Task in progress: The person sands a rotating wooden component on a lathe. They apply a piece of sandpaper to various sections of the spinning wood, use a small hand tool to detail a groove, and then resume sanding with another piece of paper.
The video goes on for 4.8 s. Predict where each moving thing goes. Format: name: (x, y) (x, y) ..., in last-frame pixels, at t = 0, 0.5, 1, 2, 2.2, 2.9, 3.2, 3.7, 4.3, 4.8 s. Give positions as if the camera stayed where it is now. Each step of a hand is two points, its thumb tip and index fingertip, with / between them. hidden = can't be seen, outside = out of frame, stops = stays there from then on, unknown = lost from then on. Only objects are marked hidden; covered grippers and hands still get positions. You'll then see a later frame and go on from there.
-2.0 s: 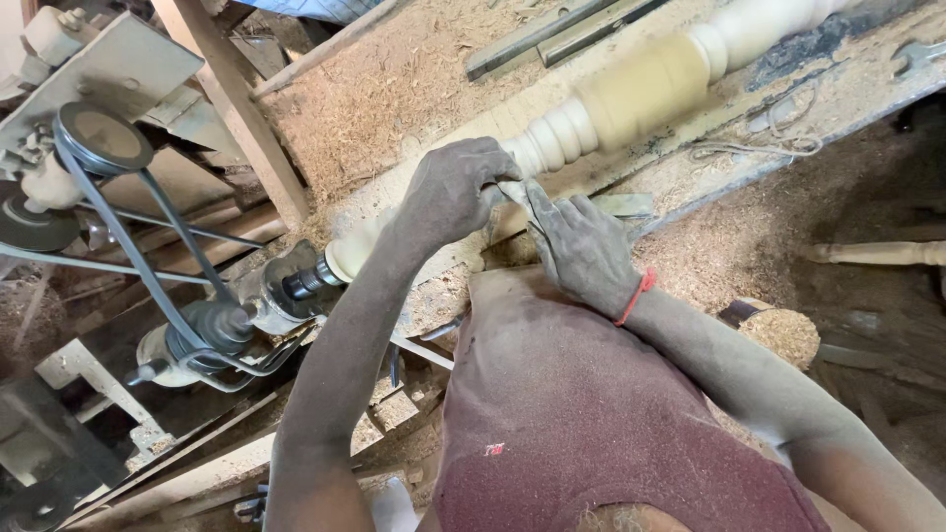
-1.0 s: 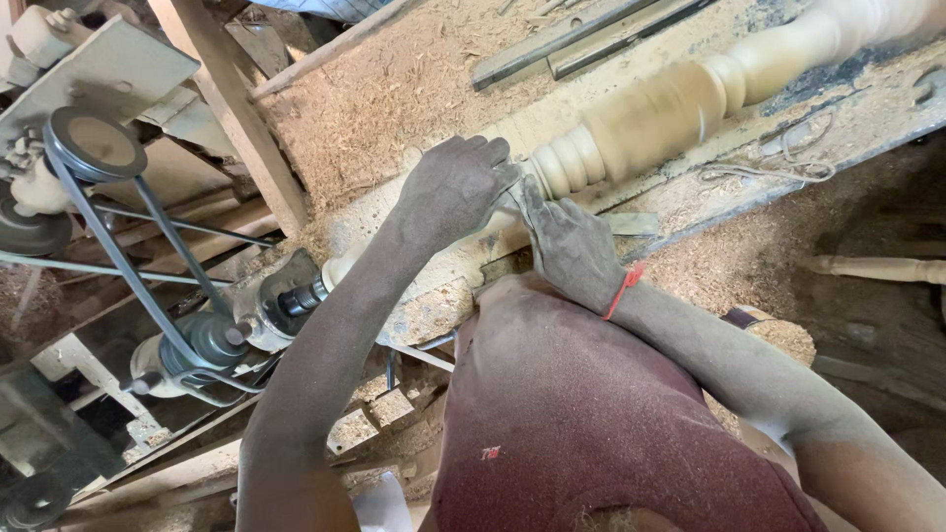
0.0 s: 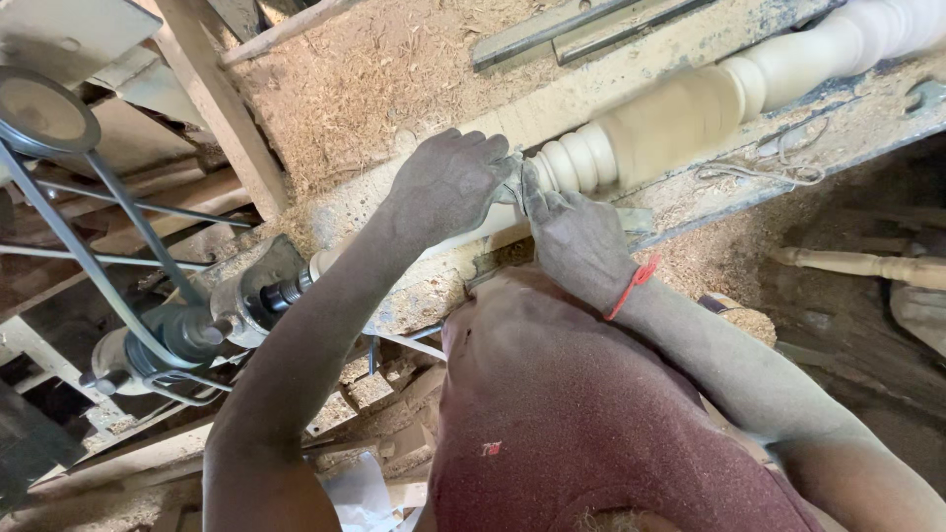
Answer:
folded piece of sandpaper: (513, 180) (514, 177) (515, 178) (481, 200) (473, 201) (425, 209) (411, 202) (390, 215) (369, 223) (361, 229)
left hand: (486, 173)/(495, 176) (485, 177)/(498, 173) (493, 182)/(492, 177) (452, 207)/(460, 200) (445, 211)/(454, 202) (418, 210)/(392, 196) (401, 208)/(374, 195) (380, 219)/(363, 207) (375, 234)/(350, 215) (363, 236)/(344, 217)
right hand: (551, 223)/(539, 163) (553, 220)/(534, 155) (551, 199)/(528, 148) (517, 227)/(490, 175) (507, 229)/(479, 180) (437, 240)/(431, 224) (415, 232)/(428, 227) (393, 245)/(410, 238) (372, 251)/(376, 218) (367, 255)/(362, 223)

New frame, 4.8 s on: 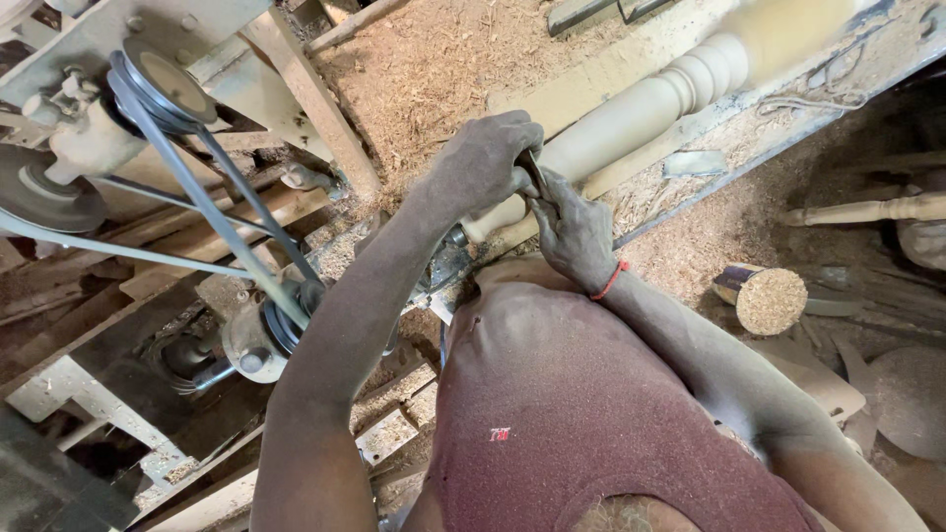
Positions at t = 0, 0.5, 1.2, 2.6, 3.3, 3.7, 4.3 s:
folded piece of sandpaper: (534, 173) (531, 173) (531, 175) (530, 173) (536, 164) (540, 153) (519, 164)
left hand: (534, 180)/(522, 160) (531, 178)/(518, 160) (526, 172)/(515, 165) (525, 171)/(506, 165) (524, 161)/(506, 161) (527, 151)/(508, 144) (500, 157)/(511, 162)
right hand: (535, 200)/(537, 166) (532, 201)/(536, 169) (533, 203)/(531, 169) (529, 197)/(522, 170) (534, 190)/(526, 139) (552, 182)/(556, 125) (533, 195)/(533, 165)

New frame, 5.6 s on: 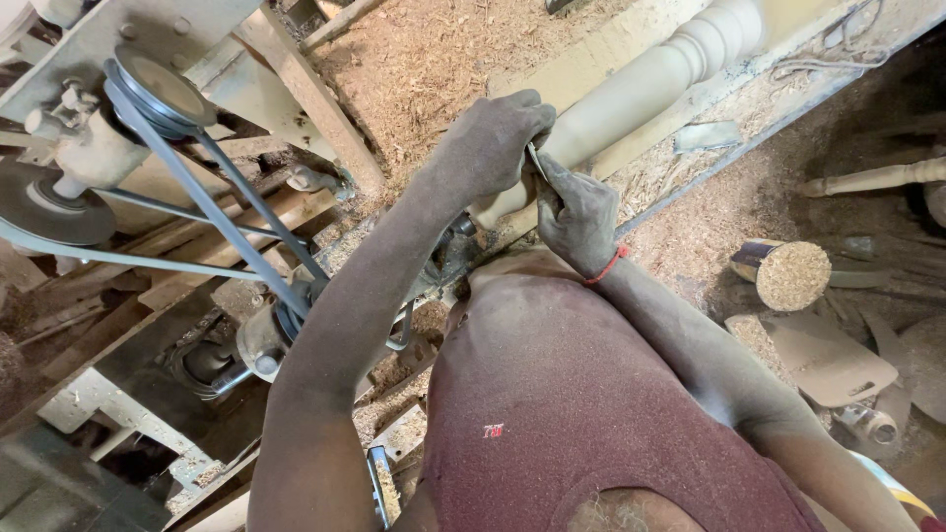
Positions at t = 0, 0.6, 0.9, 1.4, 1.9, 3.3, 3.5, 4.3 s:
folded piece of sandpaper: (537, 161) (537, 157) (539, 151) (551, 134) (550, 152) (549, 161) (551, 161) (555, 155)
left hand: (514, 150)/(528, 142) (525, 144)/(531, 138) (525, 131)/(528, 131) (518, 119)/(528, 116) (532, 139)/(539, 133) (531, 148)/(533, 147) stops
right hand: (541, 180)/(539, 152) (548, 176)/(539, 147) (550, 169)/(537, 144) (567, 160)/(545, 137) (555, 175)/(547, 149) (553, 183)/(544, 159) (553, 181)/(546, 156) (561, 174)/(552, 161)

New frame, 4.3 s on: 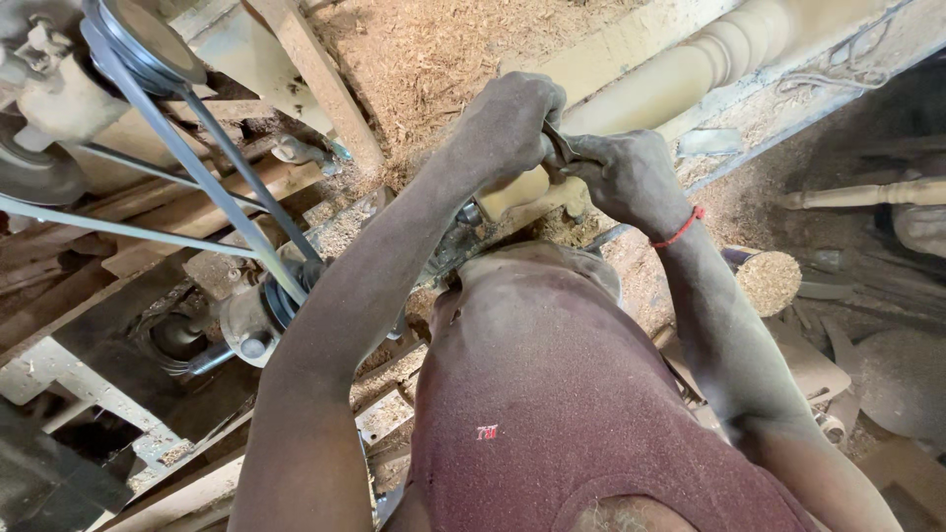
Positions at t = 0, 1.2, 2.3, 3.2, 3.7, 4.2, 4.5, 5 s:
folded piece of sandpaper: (560, 146) (579, 146) (595, 131) (593, 148) (587, 144) (581, 129) (579, 127) (588, 138)
left hand: (539, 138)/(533, 133) (550, 125)/(552, 130) (582, 106)/(562, 109) (579, 117)/(581, 123) (577, 123)/(583, 125) (584, 166)/(599, 109) (593, 144)/(587, 113) (582, 133)/(577, 126)
right hand: (565, 165)/(557, 152) (575, 164)/(571, 142) (618, 153)/(611, 139) (597, 172)/(635, 113) (596, 168)/(607, 160) (602, 156)/(607, 154) (599, 155)/(608, 147) (588, 159)/(601, 152)

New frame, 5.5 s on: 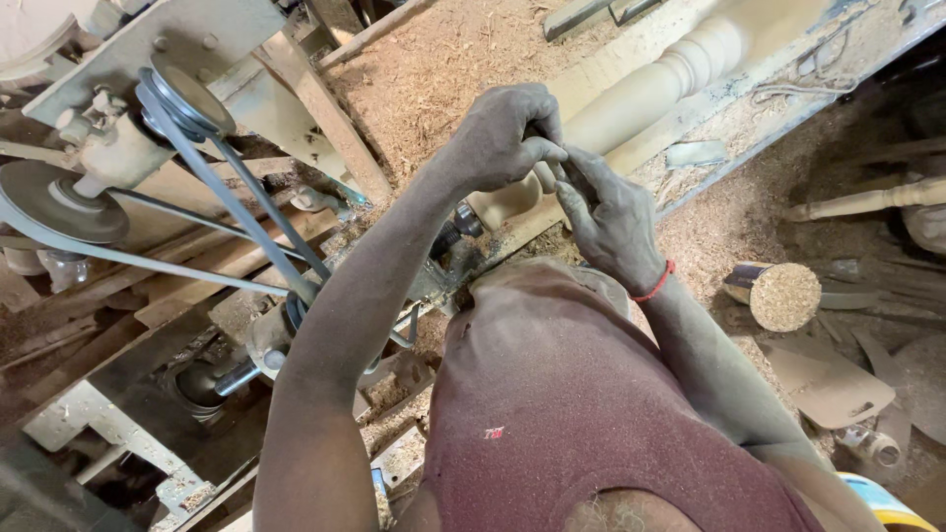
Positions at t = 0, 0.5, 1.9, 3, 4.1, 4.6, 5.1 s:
folded piece of sandpaper: (562, 160) (546, 176) (538, 162) (535, 164) (543, 154) (527, 151) (520, 161)
left hand: (558, 151)/(546, 148) (551, 169)/(535, 158) (545, 172)/(524, 158) (545, 170)/(519, 161) (545, 151)/(525, 147) (533, 151)/(525, 141) (519, 164)/(510, 154)
right hand: (562, 186)/(566, 150) (554, 181)/(553, 158) (540, 182)/(543, 157) (536, 179)/(534, 155) (549, 161)/(534, 146) (543, 182)/(545, 156) (529, 189)/(526, 167)

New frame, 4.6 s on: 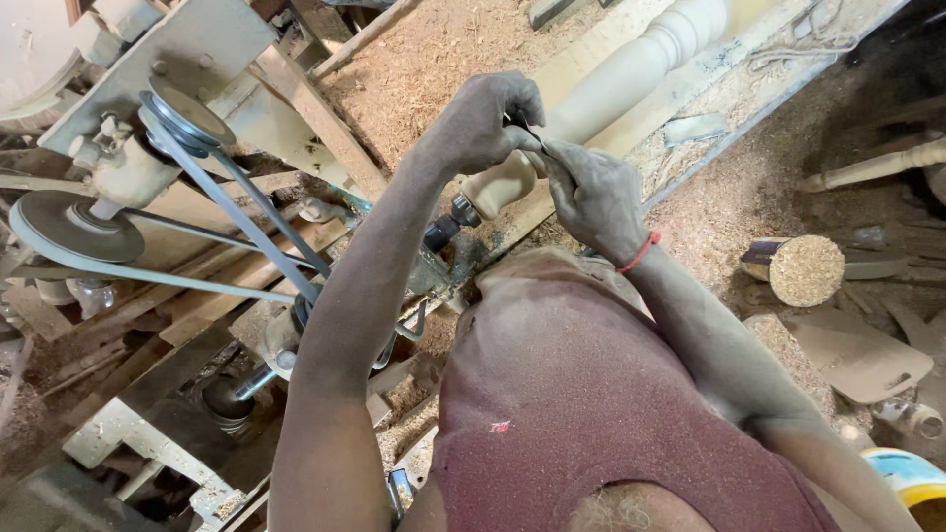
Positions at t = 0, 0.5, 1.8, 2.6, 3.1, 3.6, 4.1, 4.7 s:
folded piece of sandpaper: (532, 140) (527, 151) (525, 155) (522, 156) stops
left hand: (539, 140)/(530, 131) (528, 154)/(517, 145) (512, 153)/(507, 152) (507, 159)/(501, 157) (504, 163)/(499, 162) (505, 163)/(500, 164) (501, 160)/(501, 159) (504, 161)/(503, 156)
right hand: (549, 169)/(549, 144) (537, 177)/(532, 156) (558, 181)/(528, 143) (554, 171)/(525, 143) (562, 166)/(522, 146) (567, 169)/(517, 146) (554, 159)/(526, 150) (556, 165)/(534, 157)

